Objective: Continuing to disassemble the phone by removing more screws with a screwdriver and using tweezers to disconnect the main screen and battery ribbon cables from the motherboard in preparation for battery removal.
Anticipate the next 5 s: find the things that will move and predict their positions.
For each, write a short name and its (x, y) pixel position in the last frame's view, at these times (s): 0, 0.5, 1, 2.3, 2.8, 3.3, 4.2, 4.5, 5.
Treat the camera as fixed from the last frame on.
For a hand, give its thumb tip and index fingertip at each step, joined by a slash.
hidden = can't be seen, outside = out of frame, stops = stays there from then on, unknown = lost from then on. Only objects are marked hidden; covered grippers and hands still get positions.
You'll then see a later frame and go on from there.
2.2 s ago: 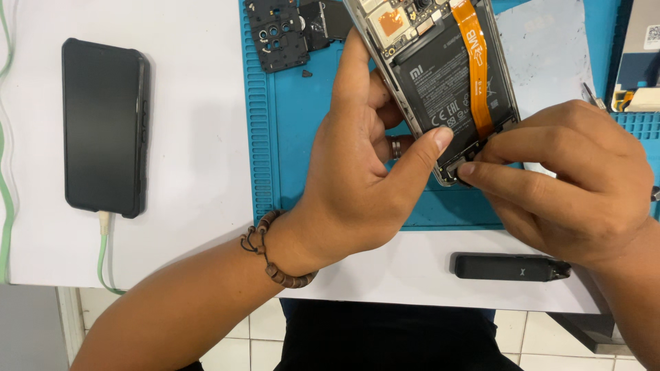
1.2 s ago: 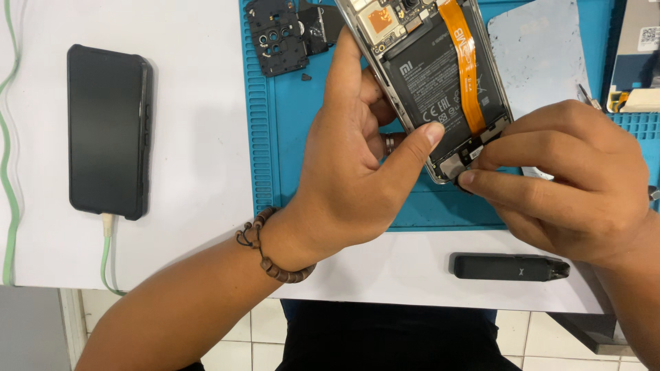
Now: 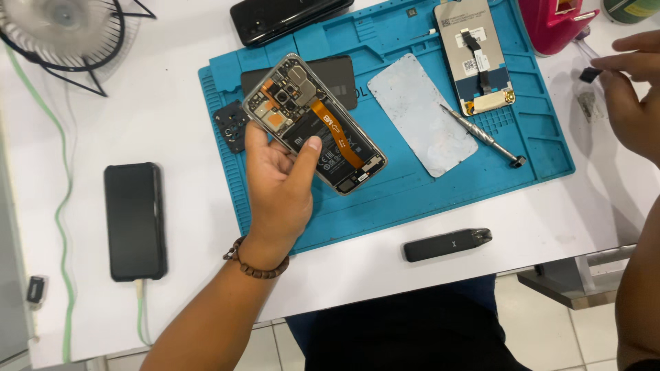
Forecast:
opened phone with orange ribbon cable: (315, 124) (325, 170) (336, 190) (362, 197) (366, 193) (373, 192) stops
metal tweezers: hidden hidden hidden hidden hidden hidden (420, 112) (417, 146) (414, 144)
left hand: (314, 138)/(286, 103) (328, 186)/(284, 155) (347, 231)/(302, 205) (403, 248)/(345, 206) (398, 249)/(346, 204) (357, 203)/(349, 196) (381, 143)/(371, 151) (379, 146)/(372, 150) (385, 154)/(379, 152)

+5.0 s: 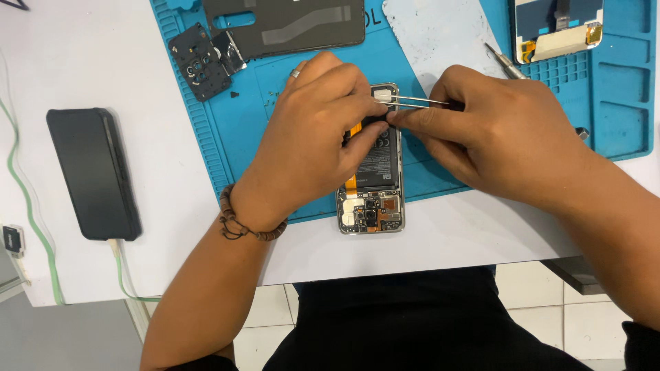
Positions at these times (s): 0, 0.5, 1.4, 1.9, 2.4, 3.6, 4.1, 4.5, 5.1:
metal tweezers: (433, 102) (451, 67) (411, 166) (441, 101) (426, 98) (427, 95) (425, 92) (432, 93) (415, 96)
left hand: (389, 120)/(382, 116) (380, 101)/(369, 129) (376, 90)/(380, 106) (383, 87)/(380, 97) (377, 86)/(375, 100) (375, 124)/(376, 105) (382, 128)/(379, 102) (378, 117)/(374, 105) (370, 97)/(367, 104)
right hand: (421, 125)/(402, 121) (467, 97)/(438, 96) (422, 165)/(393, 140) (446, 105)/(445, 93) (429, 94)/(438, 87) (430, 92)/(437, 90) (428, 88)/(439, 90) (429, 89)/(439, 86) (424, 91)/(418, 84)

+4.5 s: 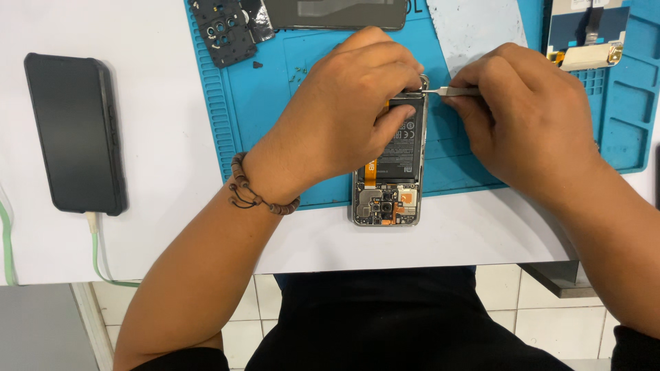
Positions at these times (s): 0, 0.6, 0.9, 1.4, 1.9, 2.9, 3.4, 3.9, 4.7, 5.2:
metal tweezers: (459, 92) (445, 92) (448, 95) (438, 97) (447, 96) (493, 55) (491, 59) (488, 57) (491, 60) (474, 54)
left hand: (412, 108)/(411, 94) (408, 86)/(406, 92) (406, 86)/(407, 94) (410, 111)/(413, 90) (410, 126)/(411, 82) (388, 132)/(380, 118) (354, 174)/(356, 198) (366, 168)/(384, 163) (394, 171)/(383, 84) (389, 140)/(392, 99)
right hand: (456, 88)/(468, 85) (456, 88)/(451, 80) (449, 91)/(452, 83) (445, 96)/(455, 95) (449, 94)/(463, 95) (486, 51)/(506, 52) (482, 60)/(507, 44) (481, 63)/(505, 44) (483, 65)/(507, 46) (456, 104)/(478, 74)

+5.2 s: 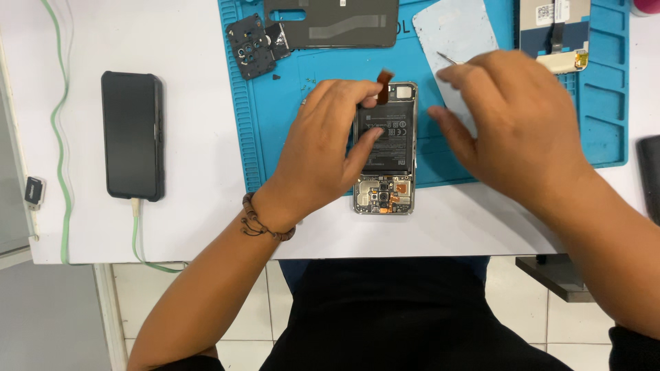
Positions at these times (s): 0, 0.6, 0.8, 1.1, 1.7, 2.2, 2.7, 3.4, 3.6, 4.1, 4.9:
opened phone with orange ribbon cable: (386, 148) (390, 151) (387, 153) (386, 158) (392, 150) (388, 119) (363, 107) (370, 115) (368, 112) (359, 104) (365, 111)
metal tweezers: (451, 61) (508, 89) (508, 89) (499, 93) (599, 76) (588, 64) (569, 72) stops
silver precision screwdriver: (520, 94) (520, 94) (520, 94) (520, 94) (520, 94) (520, 94) (520, 94) (520, 94) (520, 94) (520, 94) (472, 127)
pale blue-grey anti-static film sheet: (457, 46) (457, 46) (457, 46) (457, 46) (457, 46) (457, 46) (454, 56) (463, 13) (647, 9) (418, 212) hidden
left hand: (379, 128)/(379, 94) (397, 149)/(384, 76) (395, 152)/(382, 75) (396, 160)/(376, 72) (395, 147)/(368, 63) (391, 109)/(354, 24) (364, 102)/(320, 18) (371, 111)/(327, 25) (368, 105)/(323, 23) (364, 97)/(319, 22) (368, 103)/(325, 25)
right hand: (437, 101)/(452, 75) outside (536, 138)/(577, 97) (537, 131)/(551, 105) (638, 117)/(635, 133) (576, 118)/(590, 116) (427, 104)/(498, 8) outside outside (437, 219)/(422, 199) (415, 186)/(440, 142)

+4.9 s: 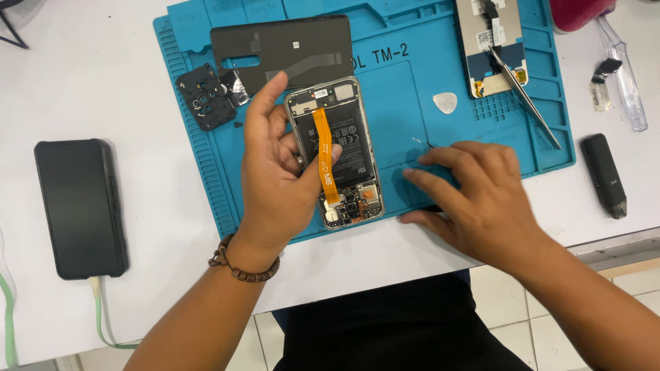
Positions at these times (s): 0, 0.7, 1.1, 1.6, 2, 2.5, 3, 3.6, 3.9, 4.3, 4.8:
opened phone with orange ribbon cable: (335, 153) (337, 156) (339, 158) (333, 157) (333, 160) (300, 146) (277, 145) (261, 148) (276, 148) (266, 143) (267, 146)
silver precision screwdriver: (438, 150) (473, 156) (520, 127) stops
small metal prying pick: (444, 102) (444, 102) (444, 102) (445, 99) (420, 111) (379, 201) (380, 189) (373, 193) (368, 192) (377, 198) (371, 192)
left hand: (338, 147)/(283, 78) (340, 150)/(283, 80) (339, 152)/(298, 87) (327, 144)/(317, 106) (319, 137)/(320, 109) (287, 137)/(286, 104) (273, 155)/(256, 114) (250, 166)/(216, 131) (263, 162)/(229, 129) (247, 158)/(206, 122) (249, 162)/(197, 121)
right hand: (395, 217)/(412, 172) (477, 181)/(484, 146) (504, 130)/(516, 101) (453, 111)/(463, 96) (427, 121)/(441, 99) (393, 191)/(381, 190) (389, 182)/(383, 184) (379, 186)/(369, 186) (372, 186)/(361, 184) (380, 193)/(372, 194) (372, 187)/(364, 186)

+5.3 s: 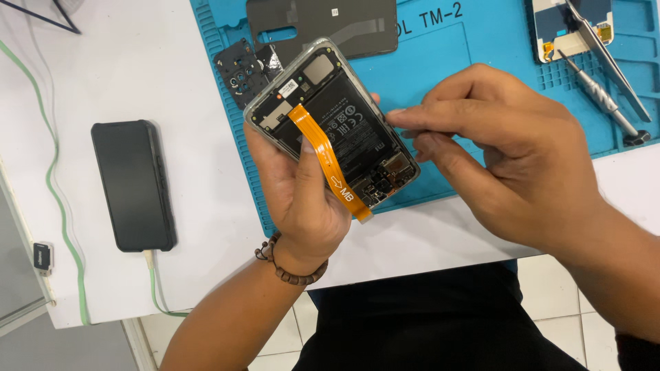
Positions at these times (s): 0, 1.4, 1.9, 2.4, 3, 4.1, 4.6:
opened phone with orange ribbon cable: (332, 126) (341, 135) (338, 130) (350, 131) (352, 142) (348, 137) (350, 128)
small metal prying pick: (410, 133) (383, 121) (386, 122) (399, 126) (402, 139) (398, 137) (396, 122)
left hand: (311, 137)/(282, 84) (339, 156)/(309, 114) (326, 144)/(308, 106) (325, 125)/(326, 94) (328, 132)/(321, 85) (324, 127)/(324, 95) (327, 121)/(327, 88)
right hand: (424, 137)/(401, 122) (384, 122)/(402, 132) (386, 135)/(395, 123) (401, 135)/(413, 140) (406, 151)/(421, 150) (402, 150)/(421, 144) (400, 133)/(419, 134)

